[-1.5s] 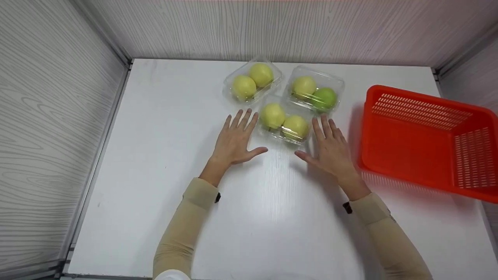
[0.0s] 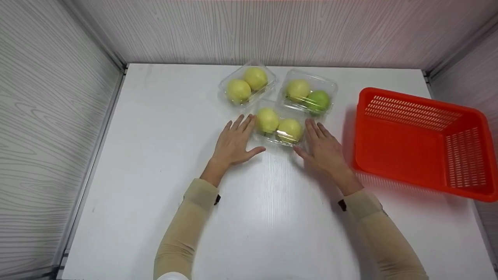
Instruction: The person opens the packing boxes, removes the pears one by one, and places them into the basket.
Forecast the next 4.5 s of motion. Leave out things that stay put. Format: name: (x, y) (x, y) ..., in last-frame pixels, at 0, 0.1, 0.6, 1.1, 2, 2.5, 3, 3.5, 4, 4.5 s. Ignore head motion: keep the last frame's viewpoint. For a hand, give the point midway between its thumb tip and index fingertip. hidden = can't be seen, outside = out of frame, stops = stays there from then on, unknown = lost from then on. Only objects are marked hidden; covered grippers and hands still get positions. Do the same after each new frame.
clear plastic clamshell box: (279, 125) (278, 126) (277, 128) (274, 133) (269, 144) (268, 148) (266, 152) (266, 156) stops
yellow pear: (289, 131) (289, 131) (289, 132) (286, 137) (281, 147) (280, 152) (280, 156) (279, 159) stops
left hand: (257, 129) (257, 130) (255, 134) (252, 142) (247, 157) (245, 163) (244, 168) (243, 173) stops
right hand: (297, 130) (297, 131) (296, 132) (294, 136) (290, 145) (288, 150) (288, 155) (287, 158) stops

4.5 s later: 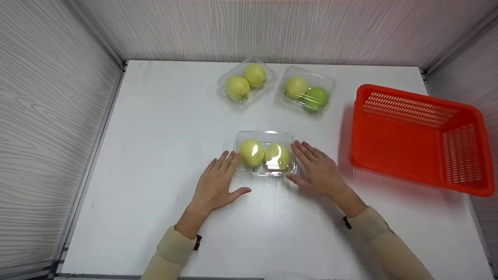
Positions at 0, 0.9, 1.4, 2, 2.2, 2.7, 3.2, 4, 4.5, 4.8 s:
left hand: (241, 168) (229, 155) (225, 153) (229, 157) (230, 158) (233, 158) (233, 159) stops
right hand: (286, 157) (275, 160) (263, 166) (249, 171) (245, 172) (242, 171) stops

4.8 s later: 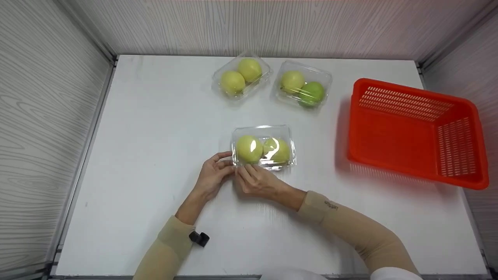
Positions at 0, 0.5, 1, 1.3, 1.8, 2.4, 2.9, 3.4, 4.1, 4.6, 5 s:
left hand: (232, 157) (232, 156) (231, 156) (231, 156) (230, 156) (229, 156) (229, 155) (229, 154) (237, 166) (254, 169) (266, 167)
right hand: (236, 166) (236, 164) (242, 165) (249, 164) (262, 162) (275, 160) (287, 158) stops

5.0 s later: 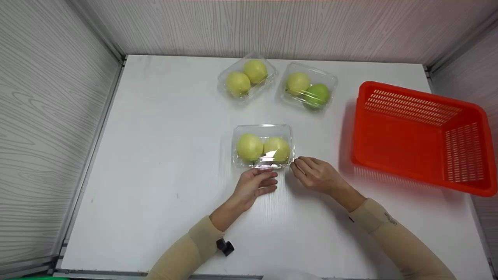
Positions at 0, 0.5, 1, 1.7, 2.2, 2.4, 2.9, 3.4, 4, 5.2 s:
left hand: (270, 168) (278, 166) (279, 166) (278, 166) (277, 167) (278, 166) (277, 167) (278, 166) (271, 166) (232, 156)
right hand: (290, 161) (289, 162) (290, 161) (289, 161) (289, 161) (288, 160) (289, 155) (289, 156) (290, 153) (291, 143)

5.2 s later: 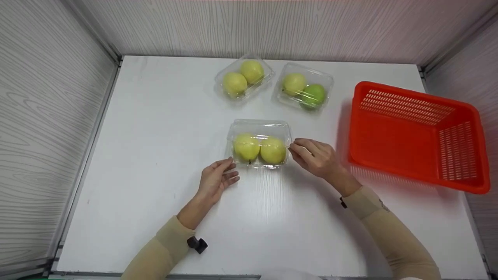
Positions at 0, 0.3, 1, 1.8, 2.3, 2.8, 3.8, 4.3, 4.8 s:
clear plastic clamshell box: (259, 145) (260, 144) (259, 143) (260, 140) (260, 138) (260, 136) stops
left hand: (229, 156) (226, 151) (228, 145) stops
right hand: (288, 142) (287, 139) (289, 128) (290, 114) (289, 103) (288, 95) (283, 87) stops

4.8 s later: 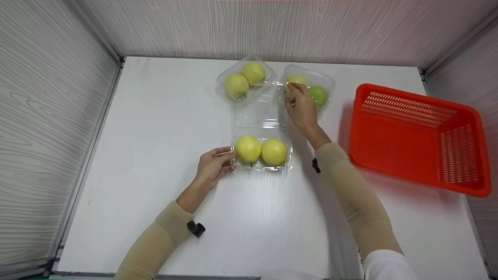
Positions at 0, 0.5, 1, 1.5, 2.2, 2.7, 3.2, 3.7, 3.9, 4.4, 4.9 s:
right hand: (283, 87) (284, 87) (284, 88) (277, 101) (273, 133) (270, 140) (267, 142) (266, 146) (266, 148) (265, 152) (267, 152)

